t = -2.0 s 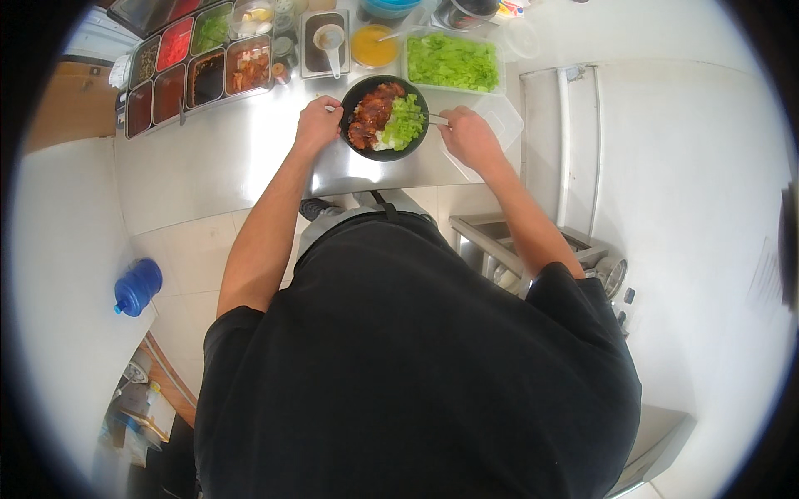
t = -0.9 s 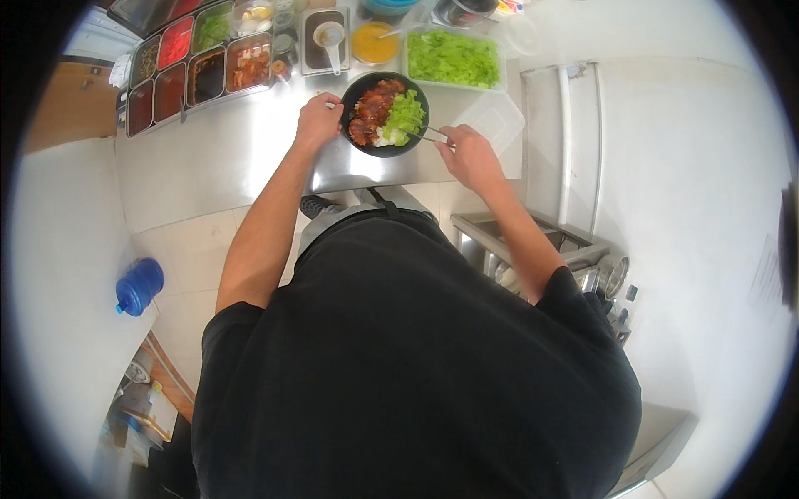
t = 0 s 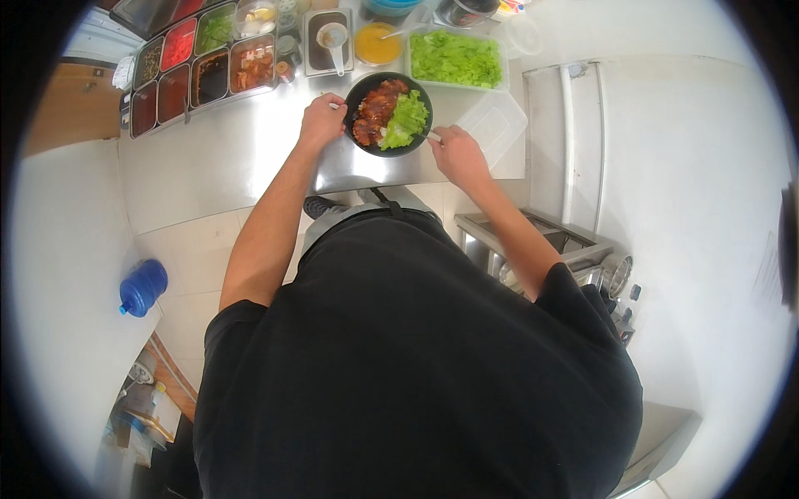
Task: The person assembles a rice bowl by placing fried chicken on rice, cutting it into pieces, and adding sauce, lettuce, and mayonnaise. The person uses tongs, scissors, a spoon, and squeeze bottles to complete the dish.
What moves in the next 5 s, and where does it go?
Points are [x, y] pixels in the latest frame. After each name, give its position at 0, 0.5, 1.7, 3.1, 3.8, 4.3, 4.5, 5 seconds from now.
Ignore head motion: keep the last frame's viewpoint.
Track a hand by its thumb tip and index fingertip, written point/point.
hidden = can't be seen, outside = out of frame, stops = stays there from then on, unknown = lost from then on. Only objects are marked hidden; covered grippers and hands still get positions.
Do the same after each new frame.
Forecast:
black bowl of chicken and lettuce: [388, 115] [389, 115] [389, 116] [389, 116] [389, 116] [389, 116] [389, 116] [355, 117]
metal tongs: [432, 136] [430, 145] [465, 82] [440, 147] [438, 135] [459, 64] [456, 69] [468, 71]
left hand: [345, 106]/[343, 106] [345, 106]/[343, 106] [308, 141]/[309, 143] [293, 177]/[297, 179] [296, 174]/[301, 176] [324, 145]/[326, 148] [348, 128]/[344, 129] [314, 132]/[310, 130]
right hand: [433, 144]/[437, 136] [437, 152]/[442, 144] [471, 93]/[478, 89] [454, 157]/[454, 148] [439, 145]/[440, 134] [463, 70]/[470, 61] [454, 73]/[460, 63] [467, 77]/[474, 58]

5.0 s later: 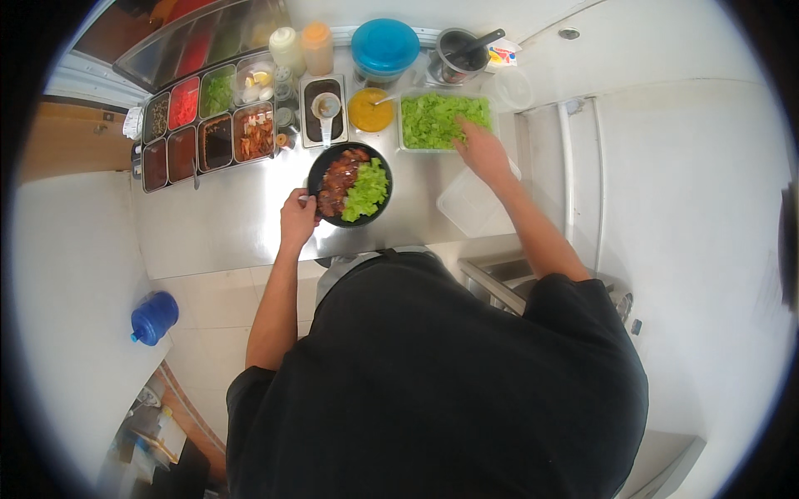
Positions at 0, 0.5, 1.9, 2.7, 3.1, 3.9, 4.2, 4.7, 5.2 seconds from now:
black bowl of chicken and lettuce: [350, 185] [316, 188] [303, 196] stops
metal tongs: [456, 133] [481, 57] hidden hidden hidden hidden hidden hidden hidden
orange sauce squeeze bottle: [317, 50] [317, 50] [327, 27] [368, 164] [352, 140] [350, 131] [341, 132] [326, 143] [306, 157]
left hand: [313, 197]/[311, 194] [275, 212]/[278, 212] [267, 219]/[270, 219] [294, 315]/[290, 315] [287, 313]/[291, 312] [287, 320]/[290, 318] stops
right hand: [455, 140]/[461, 119] [483, 59]/[494, 51] [315, 32]/[350, 16] [371, 171]/[364, 147] [348, 137]/[344, 128] [353, 131]/[343, 120] [343, 134]/[336, 124] [322, 143]/[323, 135] [305, 158]/[304, 149]

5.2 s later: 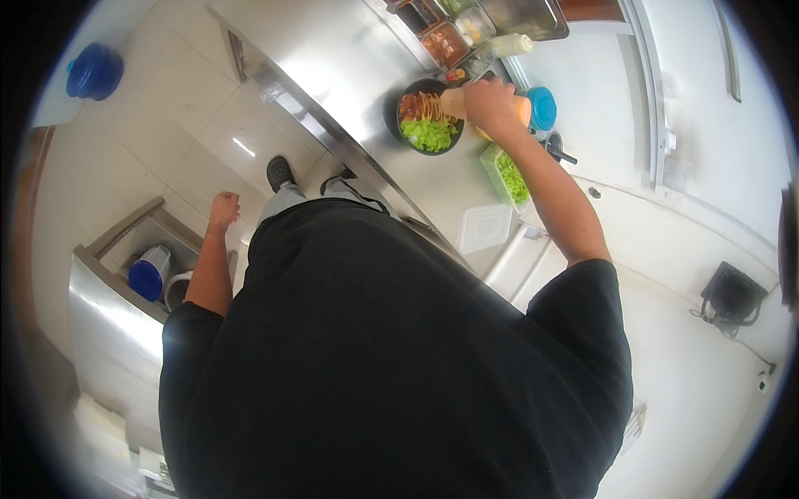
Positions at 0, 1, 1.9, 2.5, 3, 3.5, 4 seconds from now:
orange sauce squeeze bottle: [484, 106] [470, 119] [479, 139] [488, 135] [493, 136] [498, 141] [497, 152]
right hand: [474, 103]/[473, 99] [461, 120]/[458, 110] [471, 133]/[471, 128] [478, 135]/[478, 128] [484, 138]/[481, 128] [489, 137]/[489, 134] [489, 146]/[488, 140]

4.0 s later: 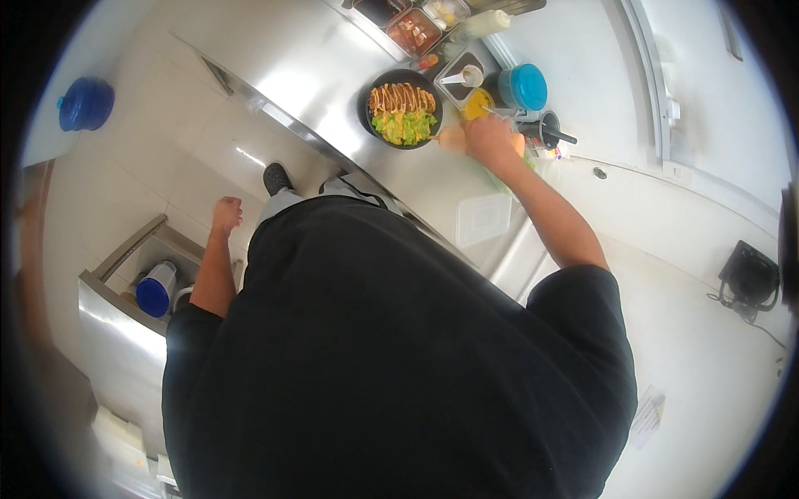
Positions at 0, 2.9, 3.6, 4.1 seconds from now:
orange sauce squeeze bottle: [482, 141] [495, 49] hidden hidden
green seasoning shaker jar: hidden [464, 106] [425, 94] [418, 91]
right hand: [474, 135]/[473, 129] [462, 105]/[473, 92] [426, 99]/[442, 95] [419, 96]/[441, 89]

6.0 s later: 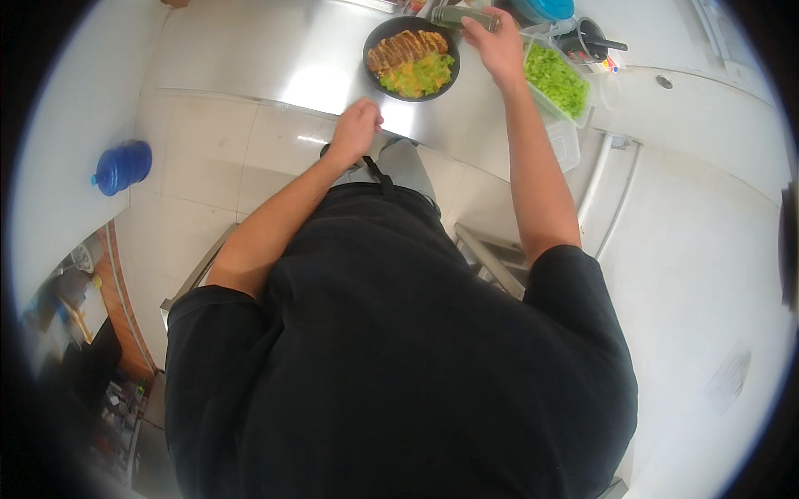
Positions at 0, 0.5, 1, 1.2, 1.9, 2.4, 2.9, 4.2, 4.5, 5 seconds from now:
green seasoning shaker jar: [463, 20] [472, 48] [463, 43] [455, 40] [434, 49] [444, 51] [439, 45] outside outside outside
left hand: [376, 102]/[379, 114] [480, 124]/[465, 97] [481, 111]/[458, 87] [474, 114]/[452, 91] [458, 112]/[441, 99] [451, 123]/[441, 102] [451, 115]/[440, 98] outside outside outside
right hand: [470, 19]/[489, 12] [480, 46]/[495, 38] [463, 49]/[480, 37] [459, 40]/[477, 27] [439, 48]/[458, 33] [449, 51]/[465, 35] [445, 47]/[458, 25] [473, 10]/[446, 17] [477, 69]/[462, 74] [412, 101]/[407, 106]

